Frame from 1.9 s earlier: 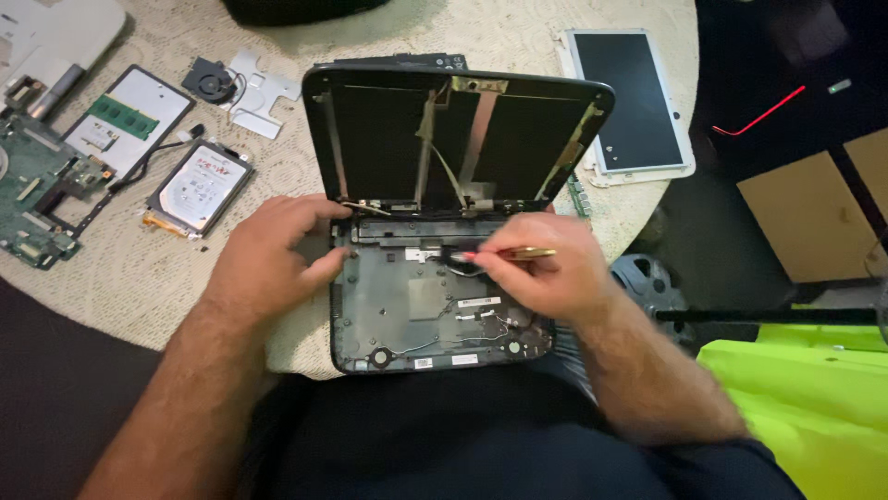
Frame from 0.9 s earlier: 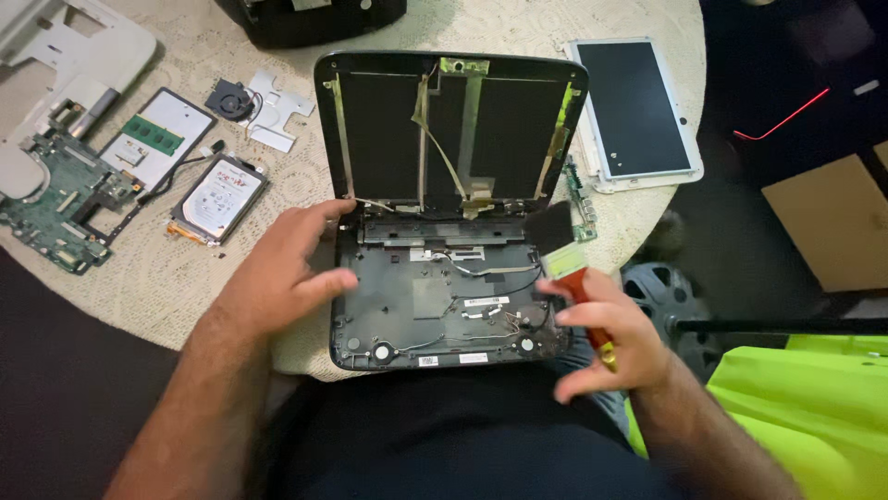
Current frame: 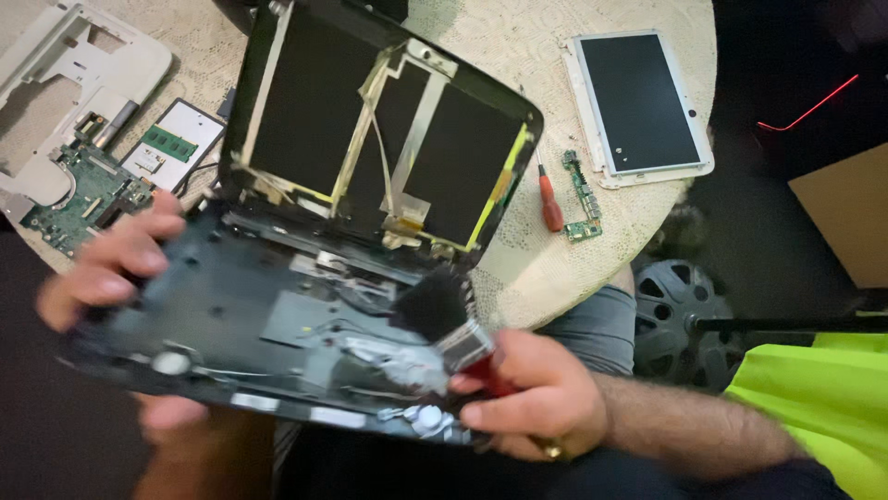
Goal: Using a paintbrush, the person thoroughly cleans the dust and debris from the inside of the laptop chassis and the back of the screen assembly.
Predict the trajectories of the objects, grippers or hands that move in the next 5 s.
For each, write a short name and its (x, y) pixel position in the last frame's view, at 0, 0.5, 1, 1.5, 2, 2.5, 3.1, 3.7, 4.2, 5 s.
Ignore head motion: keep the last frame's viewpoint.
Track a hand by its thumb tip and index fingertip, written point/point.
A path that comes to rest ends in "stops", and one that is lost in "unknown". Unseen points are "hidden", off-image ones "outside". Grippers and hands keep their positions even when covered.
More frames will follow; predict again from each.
open black laptop chassis: (340, 243) (342, 279) (368, 263) (361, 260) (366, 264) (378, 262) (388, 263) (392, 239) (382, 245) (356, 252)
red-handled paintbrush: (479, 364) (651, 307) (542, 318) (527, 312) (539, 293) (582, 287) (567, 300) (560, 243) (491, 168) (439, 173)
left hand: (172, 429)/(118, 290) (131, 171)/(197, 113) (264, 156)/(297, 127) (250, 162)/(291, 136) (280, 132)/(323, 138) (254, 149)/(325, 161) (245, 153)/(331, 160) (270, 170)/(309, 93) (281, 178)/(286, 105) (235, 159)/(269, 123)
right hand: (473, 422)/(465, 390) (647, 358)/(596, 316) (537, 342)/(533, 312) (507, 320)/(517, 317) (529, 298)/(532, 297) (566, 286)/(576, 294) (561, 317)/(550, 306) (564, 263)/(551, 243) (484, 182)/(476, 165) (430, 190)/(428, 183)

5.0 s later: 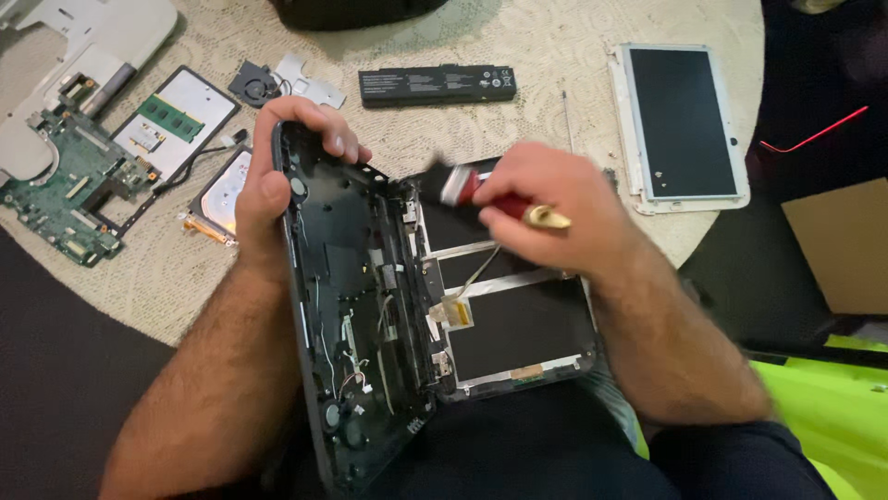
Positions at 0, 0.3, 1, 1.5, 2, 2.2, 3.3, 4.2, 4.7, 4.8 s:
open black laptop chassis: (409, 292) (406, 292) (396, 294) (395, 298) (392, 301) (394, 300) (399, 297) (408, 289) (419, 288) (421, 283)
red-handled paintbrush: (493, 196) (494, 197) (491, 255) (484, 248) (457, 195) (444, 188) (525, 155) (636, 206) (655, 269) (650, 313)
right hand: (481, 214)/(478, 205) (491, 210)/(472, 211) (481, 266)/(485, 273) (473, 253)/(476, 264) (431, 217)/(431, 219) (422, 209)/(420, 198) (501, 159)/(515, 156) (624, 200)/(620, 206) (637, 280)/(638, 284) (629, 322)/(633, 335)

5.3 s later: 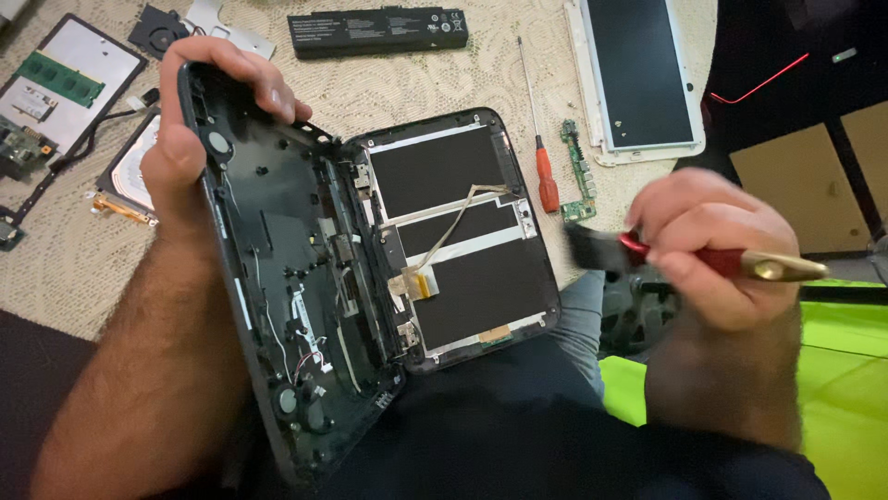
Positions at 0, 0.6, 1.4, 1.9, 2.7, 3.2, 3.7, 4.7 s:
open black laptop chassis: (372, 257) (362, 257) (355, 258) (355, 259) (358, 258) (358, 262) (346, 267) (363, 245)
red-handled paintbrush: (687, 257) (559, 207) (534, 205) (522, 200) (519, 196) (518, 202) (559, 180) (731, 227)
left hand: (197, 144)/(243, 75) (186, 139)/(238, 78) (183, 140)/(240, 79) (185, 138)/(244, 81) (192, 139)/(245, 82) (181, 139)/(243, 80) (174, 144)/(243, 84) (90, 157)/(117, 109)
right hand: (662, 263)/(657, 268) (529, 246)/(521, 200) (514, 245)/(526, 220) (518, 218)/(532, 218) (510, 207)/(533, 213) (523, 217)/(531, 210) (520, 187)/(523, 177) (850, 284)/(751, 214)

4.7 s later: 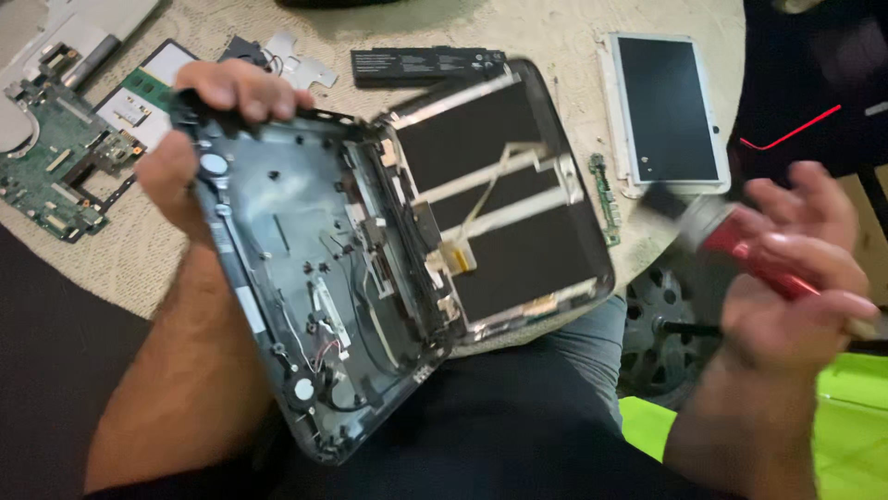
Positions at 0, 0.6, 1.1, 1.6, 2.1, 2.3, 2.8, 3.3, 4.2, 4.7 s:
open black laptop chassis: (409, 243) (441, 175) (448, 164) (443, 157) (440, 164) (438, 164) (437, 166) (436, 168) (438, 165) (441, 158)
red-handled paintbrush: (749, 253) (652, 354) (595, 300) (564, 286) (548, 291) (556, 296) (648, 286) (602, 303) (570, 305) (570, 304)
left hand: (204, 150)/(231, 115) (352, 386)/(253, 277) (373, 318)/(324, 228) (390, 324)/(334, 219) (393, 322)/(346, 254) (388, 320)/(340, 257) (400, 327)/(369, 258) (419, 331)/(423, 279) (420, 313)/(370, 201) (434, 325)/(400, 210)
right hand: (864, 309)/(770, 243) (635, 359)/(567, 333) (558, 302)/(548, 292) (538, 290)/(537, 285) (539, 293)/(538, 282) (538, 294)/(537, 274) (617, 271)/(615, 259) (574, 298)/(581, 288) (542, 303)/(549, 270) (543, 303)/(551, 266)

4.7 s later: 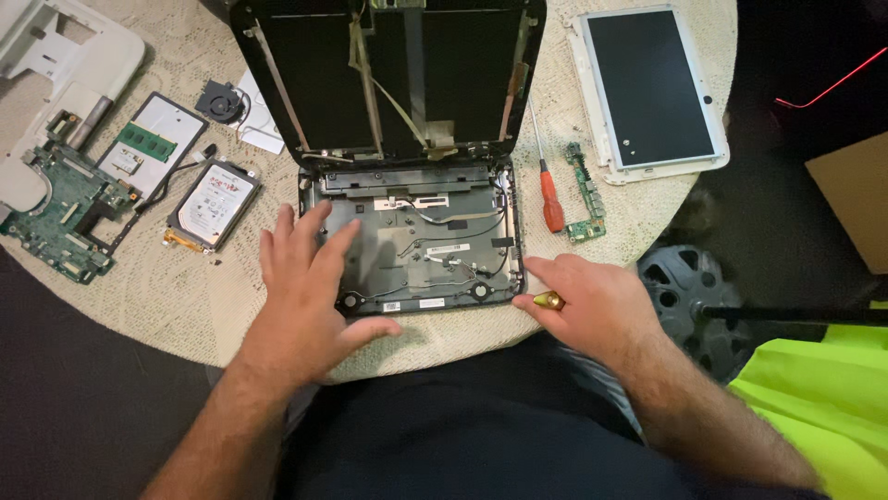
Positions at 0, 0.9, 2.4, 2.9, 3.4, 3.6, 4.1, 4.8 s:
red-handled paintbrush: (549, 300) (548, 298) (604, 235) (590, 294) (494, 261) (535, 190) (544, 148) (502, 101)
narrow green port circuit board: (586, 194) (586, 194) (583, 185) (557, 209) (451, 178) (418, 158) (422, 170) (361, 207)
left hand: (402, 332)/(358, 224) (518, 294)/(502, 195) (490, 286)/(489, 239) (470, 226)/(491, 183) (457, 203)/(471, 177) (423, 183)/(449, 156) (424, 192)/(424, 113) (356, 238)/(371, 128)
right hand: (519, 301)/(528, 262) (516, 302)/(517, 251) (585, 244)/(581, 216) (543, 278)/(541, 257) (437, 257)/(435, 235) (545, 217)/(506, 191) (540, 174)/(560, 135) (502, 135)/(500, 95)

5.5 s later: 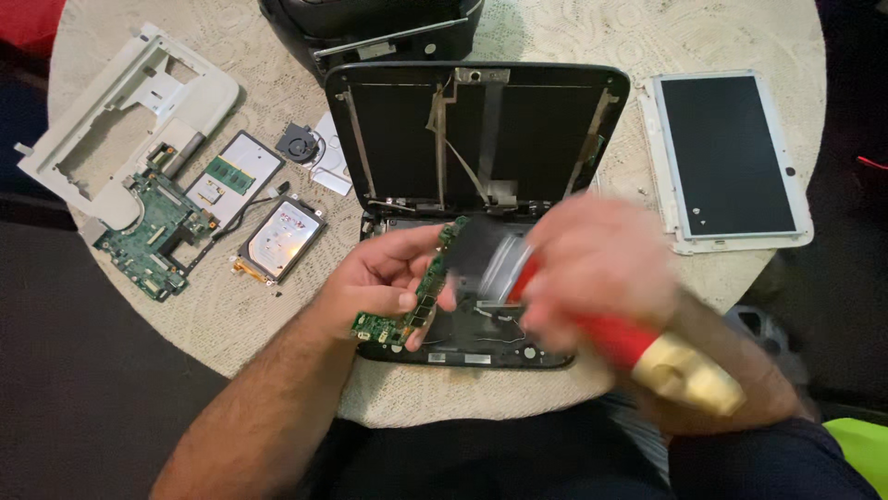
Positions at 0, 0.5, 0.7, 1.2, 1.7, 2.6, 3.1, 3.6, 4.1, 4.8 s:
red-handled paintbrush: (583, 312) (596, 276) (595, 334) (615, 277) (578, 288) (621, 272) (601, 242) (539, 299) (534, 362) (543, 226)
narrow green port circuit board: (423, 285) (427, 303) (431, 293) (441, 287) (443, 279) (435, 287) (434, 273) (433, 291) (455, 274) (443, 257)
left hand: (417, 306)/(465, 237) (420, 312)/(465, 251) (422, 312)/(464, 250) (437, 305)/(464, 240) (438, 299)/(465, 233) (424, 305)/(466, 245) (421, 293)/(450, 234) (438, 287)/(453, 215) (449, 297)/(463, 231) (435, 284)/(430, 259)
right hand: (529, 325)/(531, 298) (548, 267)/(558, 264) (543, 339)/(549, 315) (571, 247)/(582, 253) (523, 275)/(538, 273) (582, 287)/(595, 258) (554, 228)/(574, 219) (491, 309)/(506, 287) (467, 370)/(487, 362) (525, 277)/(537, 253)

